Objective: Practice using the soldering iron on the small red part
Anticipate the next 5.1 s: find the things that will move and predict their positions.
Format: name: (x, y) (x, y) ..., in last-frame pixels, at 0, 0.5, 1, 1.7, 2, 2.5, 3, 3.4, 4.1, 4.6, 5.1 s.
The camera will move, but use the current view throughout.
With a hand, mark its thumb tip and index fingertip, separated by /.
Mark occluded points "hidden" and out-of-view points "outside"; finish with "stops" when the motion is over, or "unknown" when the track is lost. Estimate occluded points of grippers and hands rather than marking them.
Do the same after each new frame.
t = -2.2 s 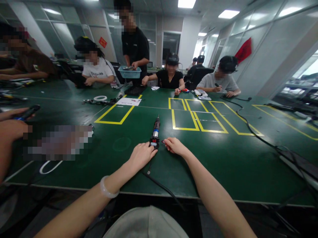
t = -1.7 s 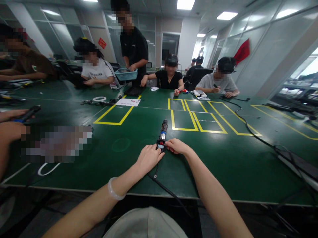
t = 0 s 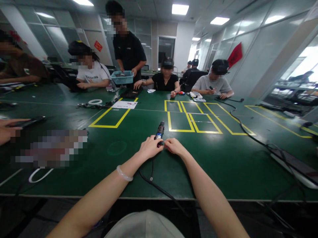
black and blue corded soldering iron: (160, 134) (140, 131) (110, 128) (109, 129) (109, 132) (109, 132) (109, 132) (109, 132) (109, 132) (109, 133) (127, 130)
left hand: (163, 147)/(163, 141) (143, 144)/(142, 138) (110, 139)/(111, 134) (111, 136)/(107, 136) (144, 137)/(144, 138) (159, 143)/(163, 142) (157, 146)/(160, 142) (157, 146)/(158, 141) (122, 141)/(120, 136) (108, 148)/(102, 153) (135, 144)/(130, 146)
right hand: (165, 142)/(166, 148) (163, 143)/(165, 148) (163, 143)/(164, 148) (162, 144)/(163, 148) (159, 144)/(160, 149) (160, 139)/(161, 144) (160, 147)/(161, 142) stops

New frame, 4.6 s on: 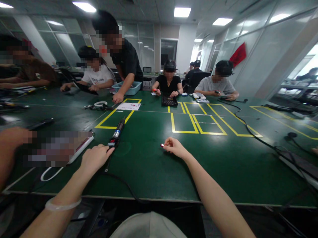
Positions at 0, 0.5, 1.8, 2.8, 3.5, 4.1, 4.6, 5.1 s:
black and blue corded soldering iron: (117, 134) (134, 131) (161, 137) (160, 134) (112, 133) (107, 132) (106, 135) (106, 135)
left hand: (115, 148)/(109, 153) (140, 144)/(136, 146) (163, 152)/(157, 154) (163, 148)/(163, 138) (114, 144)/(114, 137) (108, 138)/(103, 139) (168, 141)/(170, 145) (164, 145)/(166, 143)
right hand: (163, 148)/(166, 145) (164, 148)/(166, 145) (165, 147)/(167, 146) (168, 146)/(164, 145) (167, 145)/(165, 146) (166, 145)/(165, 146) (169, 142)/(168, 143) (167, 142)/(168, 146)

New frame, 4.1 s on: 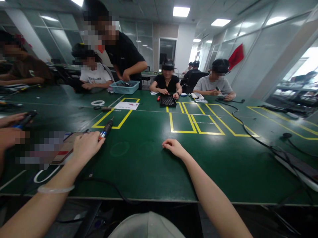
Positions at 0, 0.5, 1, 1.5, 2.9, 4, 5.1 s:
black and blue corded soldering iron: (104, 132) (102, 135) (102, 135) (102, 135) (102, 135) (112, 134) (160, 137)
left hand: (104, 138)/(99, 139) (166, 141)/(167, 145) (162, 145)/(164, 143) (162, 147)/(163, 144) (102, 147)/(99, 142) (122, 145)/(117, 150) (162, 153)/(157, 155)

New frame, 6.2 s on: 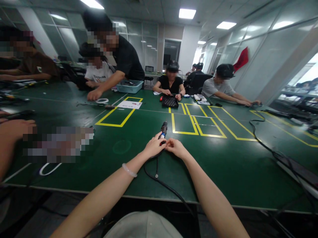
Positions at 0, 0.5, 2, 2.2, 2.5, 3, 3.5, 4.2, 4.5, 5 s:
black and blue corded soldering iron: (163, 134) (162, 135) (111, 130) (108, 130) stops
left hand: (166, 145)/(167, 143) (168, 146)/(166, 144) (113, 140)/(114, 136) (111, 137)/(107, 131) (109, 140)/(107, 137) (137, 137)/(136, 136) (167, 146)/(168, 146) (165, 148)/(165, 147) (164, 147)/(165, 146) (159, 147)/(161, 141)

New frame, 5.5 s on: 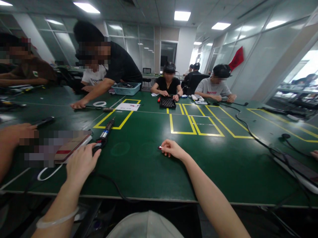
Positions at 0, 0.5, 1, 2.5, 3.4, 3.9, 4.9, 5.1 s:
black and blue corded soldering iron: (105, 134) (109, 133) (133, 135) (159, 133) (156, 133) (143, 133) (110, 130) (109, 131)
left hand: (100, 150)/(95, 145) (110, 147)/(106, 153) (139, 151)/(135, 153) (167, 146)/(166, 147) (158, 150)/(160, 149) (144, 149)/(145, 148) (110, 143)/(109, 138) (109, 146)/(106, 141)
right hand: (161, 150)/(162, 147) (161, 150)/(162, 148) (161, 150)/(163, 147) (168, 149)/(164, 147) (165, 146)/(164, 146) stops

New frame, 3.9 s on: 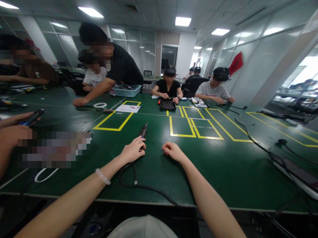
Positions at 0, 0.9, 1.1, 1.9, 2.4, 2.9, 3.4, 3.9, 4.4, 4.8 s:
black and blue corded soldering iron: (143, 135) (110, 132) (109, 133) (106, 136) stops
left hand: (143, 151)/(145, 150) (109, 145)/(109, 139) (109, 147)/(106, 143) (159, 145)/(159, 147) (164, 151)/(163, 150) (162, 150)/(164, 149) (161, 150)/(162, 147) (129, 145)/(129, 141) (96, 154)/(87, 153) (106, 153)/(103, 155)

